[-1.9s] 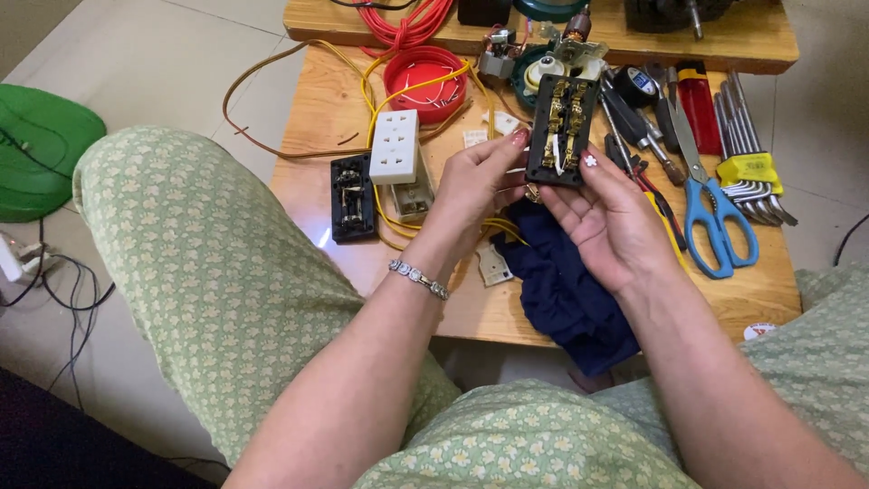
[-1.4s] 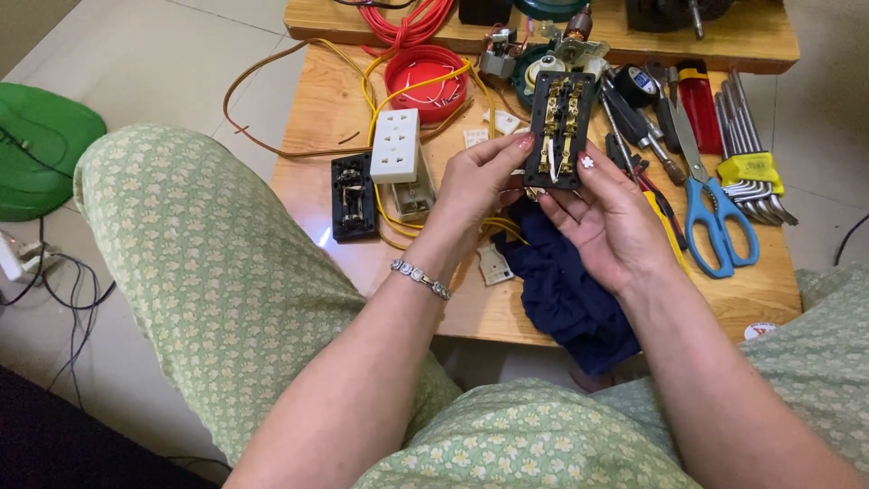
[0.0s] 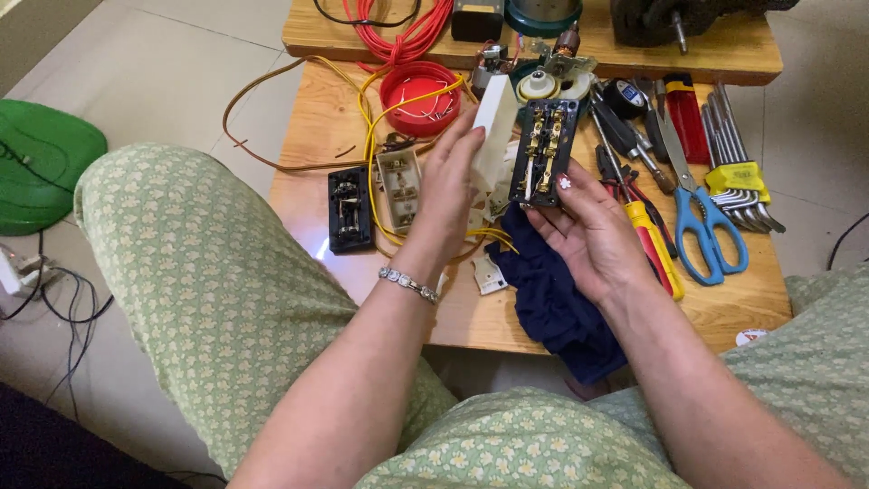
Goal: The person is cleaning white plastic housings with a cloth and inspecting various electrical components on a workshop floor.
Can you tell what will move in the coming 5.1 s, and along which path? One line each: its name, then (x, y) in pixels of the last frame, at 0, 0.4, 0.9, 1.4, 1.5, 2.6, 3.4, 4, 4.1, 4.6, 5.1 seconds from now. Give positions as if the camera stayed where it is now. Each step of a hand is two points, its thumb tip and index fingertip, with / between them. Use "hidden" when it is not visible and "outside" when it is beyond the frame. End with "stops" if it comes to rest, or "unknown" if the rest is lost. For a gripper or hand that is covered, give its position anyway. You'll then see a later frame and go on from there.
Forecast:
black socket base with brass contacts: (545, 152) (550, 150) (566, 150) (572, 151) (563, 155) (603, 148) (607, 147) (554, 156) (554, 156) (537, 172) (539, 155)
white three-outlet socket cover: (493, 126) (512, 140) (536, 149) (541, 150) (525, 139) (488, 143) (489, 148) (505, 133) (504, 131) (509, 136) (515, 150)
left hand: (483, 123)/(479, 104) (507, 137)/(496, 118) (560, 187)/(524, 111) (563, 188)/(528, 108) (544, 158)/(506, 102) (473, 137)/(474, 137) (477, 140)/(475, 138) (513, 141)/(478, 128) (516, 142)/(480, 126) (527, 148)/(488, 125) (551, 176)/(500, 126)
right hand: (562, 183)/(560, 161) (565, 180)/(565, 159) (556, 192)/(558, 173) (549, 193)/(554, 182) (549, 194)/(554, 180) (598, 190)/(572, 158) (602, 197)/(576, 155) (570, 187)/(572, 167) (567, 187)/(571, 167) (543, 190)/(549, 167) (533, 195)/(546, 165)

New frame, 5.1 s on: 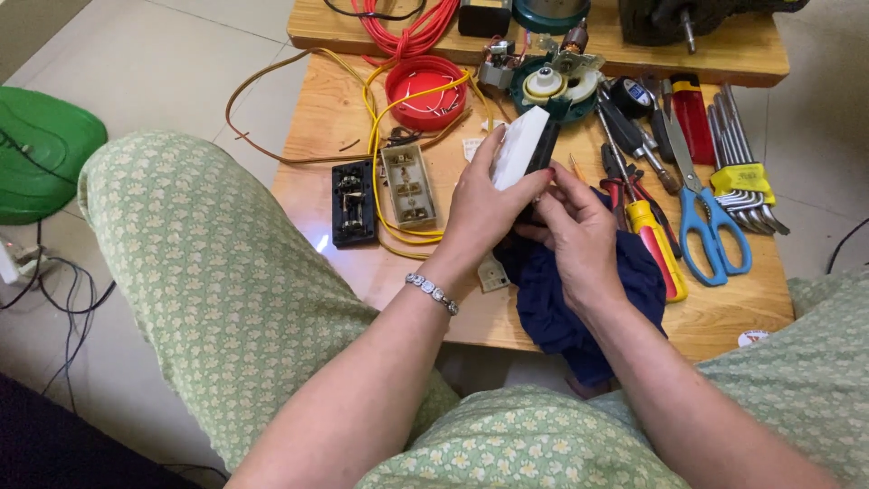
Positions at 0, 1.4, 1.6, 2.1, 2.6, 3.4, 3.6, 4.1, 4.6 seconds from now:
black socket base with brass contacts: (542, 152) (554, 160) (529, 174) (470, 183) (443, 199) (505, 167) (468, 177) (421, 185) (422, 179)
white three-outlet socket cover: (519, 147) (472, 157) (456, 155) (417, 150) (452, 149) (378, 120) (365, 128) (382, 143) (373, 141)
left hand: (554, 173)/(503, 122) (456, 144)/(454, 129) (433, 151)/(439, 123) (393, 150)/(402, 115) (402, 148)/(404, 137) (341, 115)/(339, 104) (339, 138)/(350, 115) (366, 160)/(359, 125) (406, 155)/(395, 126)
right hand: (535, 192)/(549, 162) (566, 180)/(572, 147) (544, 198)/(547, 162) (494, 201)/(496, 159) (464, 213)/(462, 177) (523, 191)/(526, 162) (483, 198)/(487, 164) (436, 202)/(439, 176) (429, 202)/(430, 184)

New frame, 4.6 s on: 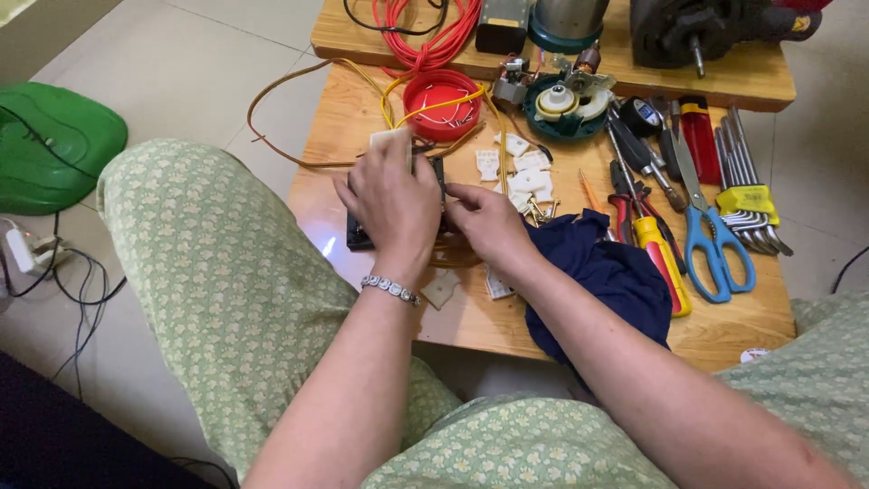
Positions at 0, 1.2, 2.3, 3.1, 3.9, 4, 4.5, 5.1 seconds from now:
white three-outlet socket cover: (390, 144) (376, 157) (364, 134) stops
navy blue cloth: (604, 278) (590, 298) (602, 269) (591, 286) stops
small white plastic housing: (487, 164) (492, 162) (548, 165) (582, 178) (578, 174) (578, 175) (585, 177) (577, 179)
left hand: (422, 159)/(412, 130) (473, 171)/(475, 162) (553, 182)/(539, 164) (577, 191)/(574, 177) (564, 191)/(569, 168) (565, 194)/(572, 168) (569, 196)/(579, 172) (561, 192)/(570, 169)
right hand: (443, 207)/(443, 189) (581, 223)/(580, 212) (658, 159)/(653, 165) (607, 176)/(620, 159) (594, 179)/(601, 164) (594, 180)/(601, 165) (597, 186)/(600, 170) (593, 184)/(595, 169)

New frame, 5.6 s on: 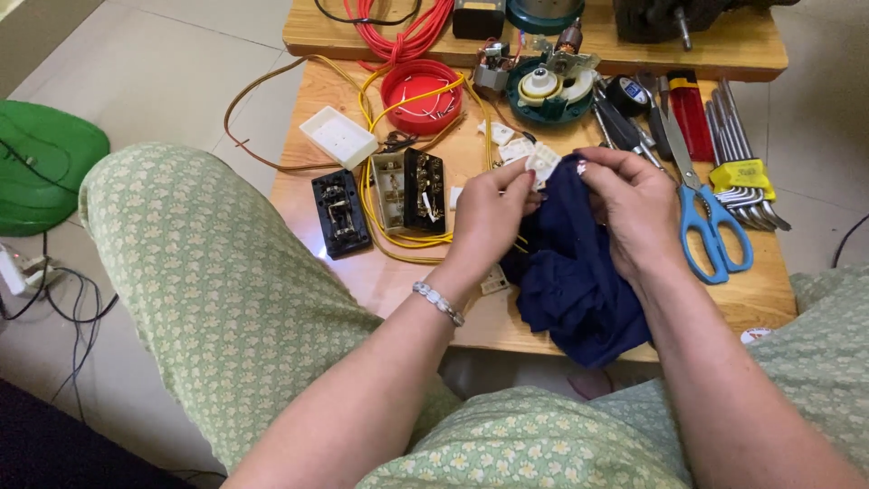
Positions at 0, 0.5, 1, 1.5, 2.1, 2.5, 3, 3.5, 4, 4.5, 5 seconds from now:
navy blue cloth: (576, 272) (572, 278) (577, 272) (575, 280) (574, 275) (572, 274) (579, 305) (574, 304) (571, 291) (598, 268) (590, 274)
small white plastic housing: (542, 164) (546, 165) (550, 165) (565, 173) (569, 176) (557, 168) (538, 165) (520, 162) (519, 146) (515, 150) (566, 178)
left hand: (529, 177)/(533, 161) (554, 192)/(562, 183) (531, 170)/(537, 164) (557, 183)/(557, 166) (558, 179)/(566, 159) (565, 179)/(560, 159) (486, 146)/(520, 152) (488, 137)/(538, 158) (504, 136)/(541, 161) (508, 150)/(522, 142) (555, 178)/(572, 174)
right hand: (579, 171)/(583, 152) (562, 164)/(560, 152) (614, 146)/(607, 144) (575, 154)/(580, 164) (584, 150)/(579, 161) (586, 160)/(594, 154) (509, 194)/(524, 140) (526, 188)/(535, 138) (539, 198)/(529, 146) (616, 167)/(602, 156) (592, 164)/(602, 153)

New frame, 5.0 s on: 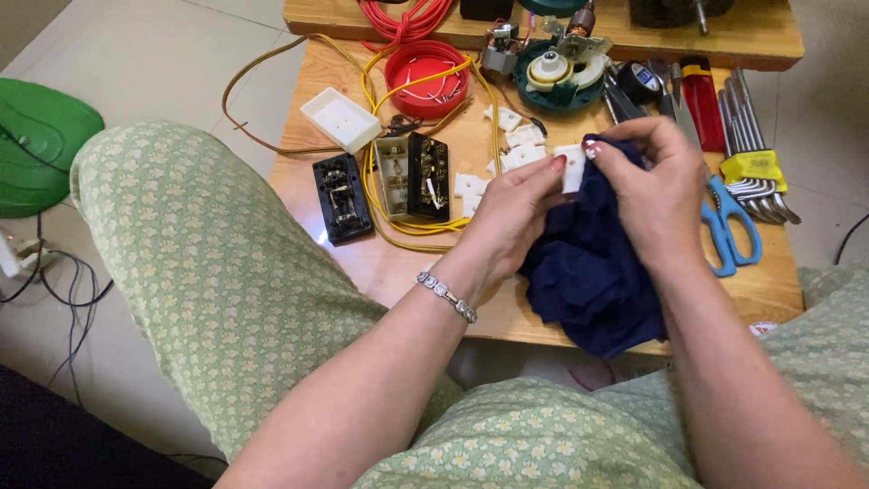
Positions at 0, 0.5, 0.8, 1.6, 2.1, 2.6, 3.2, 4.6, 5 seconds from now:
navy blue cloth: (593, 265) (574, 272) (570, 272) (572, 277) (580, 264) (579, 270) (581, 273) (577, 266) (585, 263)
small white plastic housing: (570, 167) (545, 159) (543, 170) (541, 162) (554, 169) (551, 165) (544, 156) (528, 156) (568, 165)
left hand: (559, 167)/(576, 163) (533, 148)/(542, 147) (531, 150)/(549, 161) (541, 149)/(542, 152) (553, 159)/(544, 153) (550, 156)/(546, 153) (554, 149)/(543, 132) (544, 152)/(535, 137) (563, 162)/(549, 163)
right hand: (597, 152)/(609, 141) (563, 168)/(556, 146) (559, 167)/(553, 151) (563, 165)/(552, 148) (582, 147)/(591, 132) (574, 151)/(582, 142) (552, 177)/(566, 165) (551, 172)/(565, 130) (613, 140)/(616, 127)

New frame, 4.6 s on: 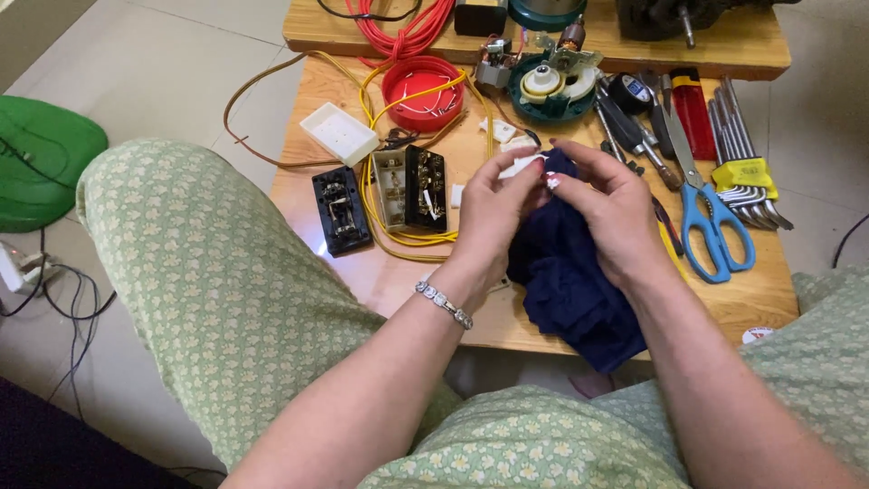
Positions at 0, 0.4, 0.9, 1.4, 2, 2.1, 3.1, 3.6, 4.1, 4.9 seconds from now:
small white plastic housing: (524, 167) (563, 175) (540, 171) (543, 155) (467, 129) (467, 131) hidden hidden hidden (477, 166)
small white plastic housing: (500, 129) (500, 129) (500, 129) (500, 129) (500, 129) (500, 129) (500, 129) (506, 131) (516, 140) (533, 164)
left hand: (539, 163)/(531, 149) (558, 173)/(545, 173) (542, 168)/(532, 159) (541, 158)/(533, 158) (469, 128)/(464, 130) (468, 136)/(460, 134) (484, 125)/(485, 117) (504, 127)/(494, 114) (509, 145)/(499, 131) (532, 170)/(513, 168)
right hand: (546, 183)/(559, 142) (606, 151)/(609, 138) (551, 182)/(560, 166) (550, 185)/(552, 187) (555, 189)/(555, 194) (553, 190)/(553, 195) (554, 186)/(551, 190) (561, 188)/(554, 190) (558, 194)/(552, 195) (583, 161)/(589, 146)

